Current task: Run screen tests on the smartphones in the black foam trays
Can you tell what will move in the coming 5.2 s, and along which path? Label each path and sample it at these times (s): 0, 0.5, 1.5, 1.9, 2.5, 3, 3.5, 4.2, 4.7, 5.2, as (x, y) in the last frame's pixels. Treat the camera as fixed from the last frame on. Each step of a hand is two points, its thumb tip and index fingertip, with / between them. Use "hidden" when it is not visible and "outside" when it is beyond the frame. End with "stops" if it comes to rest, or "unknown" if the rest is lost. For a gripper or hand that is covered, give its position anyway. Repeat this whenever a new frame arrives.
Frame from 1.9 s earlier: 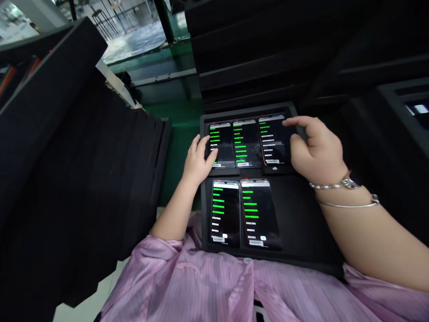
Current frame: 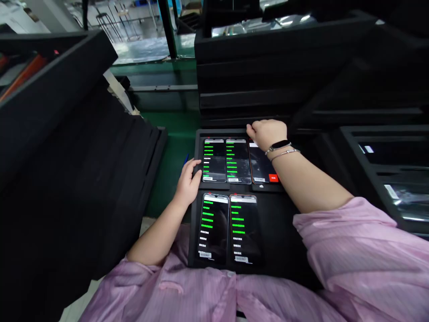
black foam tray with five phones: (247, 190) (247, 190) (247, 190) (247, 190) (253, 186) (250, 192) (249, 192) (249, 190) (248, 190) (266, 194)
left hand: (198, 171)/(200, 162) (197, 171)/(201, 165) (199, 171)/(200, 164) (200, 169)/(200, 164) (185, 206)/(189, 188) (200, 212)/(194, 191) (207, 206)/(202, 186) (204, 205)/(202, 188) (193, 208)/(193, 192) (183, 212)/(189, 190)
right hand: (248, 125)/(254, 130) (249, 124)/(255, 132) (272, 155)/(265, 158) (275, 155)/(271, 149) (319, 210)/(306, 193) (298, 213)/(299, 190) (272, 184)/(266, 170) (280, 174)/(276, 161) (286, 185)/(292, 168) (355, 224)/(333, 197)

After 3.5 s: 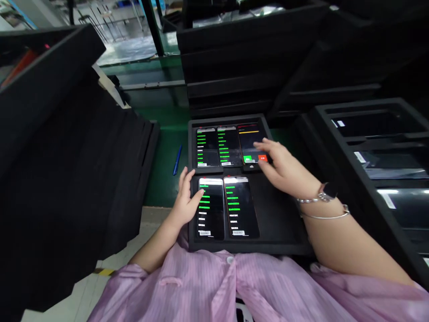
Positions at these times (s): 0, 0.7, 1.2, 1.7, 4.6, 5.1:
black foam tray with five phones: (237, 173) (237, 170) (237, 171) (248, 166) hidden hidden
left hand: (200, 190)/(195, 172) (198, 189)/(195, 175) (187, 192)/(187, 178) (177, 192)/(182, 175) (208, 188)/(200, 165) (210, 189)/(204, 167)
right hand: (257, 163)/(251, 150) (264, 153)/(259, 142) (270, 163)/(275, 148) (321, 181)/(305, 164) unknown

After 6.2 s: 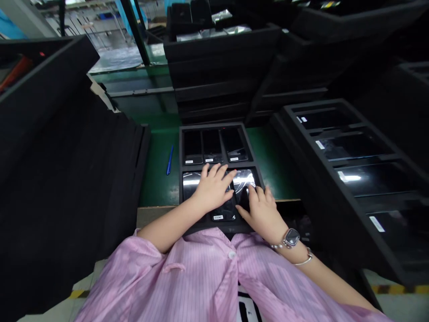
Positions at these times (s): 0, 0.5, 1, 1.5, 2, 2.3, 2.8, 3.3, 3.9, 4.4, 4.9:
left hand: (231, 189)/(234, 171) (225, 177)/(232, 164) (200, 130)/(198, 124) (198, 144)/(200, 134) (217, 146)/(222, 142) (215, 143)/(223, 135) (187, 212)/(191, 206) (193, 180)/(189, 167) (186, 159)/(171, 140) (195, 226)/(184, 198) (203, 222)/(192, 197)
right hand: (239, 203)/(250, 185) (235, 159)/(237, 143) (223, 142)/(234, 133) (226, 152)/(234, 139) (226, 152)/(233, 142) (228, 149)/(236, 137) (240, 214)/(236, 207) (224, 183)/(226, 170) (243, 159)/(249, 137) (260, 211)/(266, 191) (260, 209)/(269, 188)

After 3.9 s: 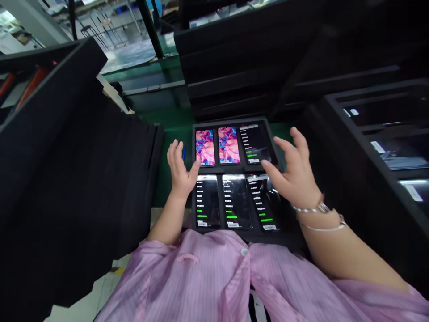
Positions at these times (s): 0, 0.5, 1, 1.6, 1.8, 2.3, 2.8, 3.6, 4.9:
left hand: (197, 163)/(181, 142) (207, 233)/(196, 204) (215, 229)/(204, 203) (212, 217)/(204, 197) (213, 216)/(205, 195) (213, 214)/(207, 195) (209, 174)/(198, 155) (204, 155)/(199, 144) (220, 217)/(210, 190)
right hand: (263, 164)/(273, 139) (282, 223)/(290, 200) (282, 221)/(295, 197) (240, 227)/(236, 209) (236, 224)/(235, 206) (236, 225)/(238, 203) (259, 176)/(263, 155) (249, 150)/(252, 138) (255, 237)/(254, 211)

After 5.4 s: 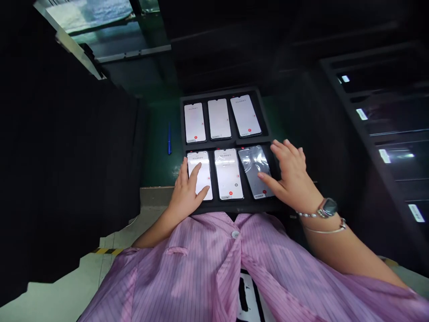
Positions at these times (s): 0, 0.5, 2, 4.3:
left hand: (205, 187)/(199, 165) (203, 135)/(193, 119) (192, 153)/(187, 139) (194, 146)/(191, 139)
right hand: (260, 175)/(270, 146) (250, 134)/(253, 121) (272, 195)/(271, 178) unknown

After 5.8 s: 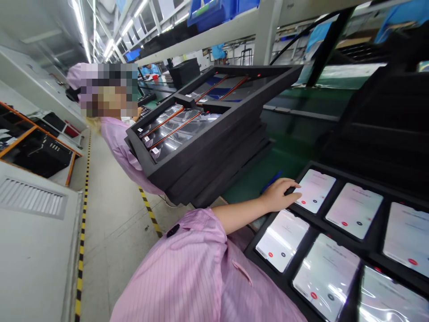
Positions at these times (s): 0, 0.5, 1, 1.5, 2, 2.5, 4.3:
smartphone: (282, 240) (282, 240) (282, 240) (288, 229) (276, 210) (258, 181) (318, 238)
smartphone: (326, 276) (326, 276) (326, 276) (326, 276) (326, 276) (326, 276) (234, 196)
smartphone: (392, 300) (392, 300) (392, 300) (392, 300) (392, 300) (392, 300) outside
left hand: (300, 195)/(301, 189) (299, 194)/(301, 186) (290, 203)/(289, 199) (297, 212)/(298, 203) unknown

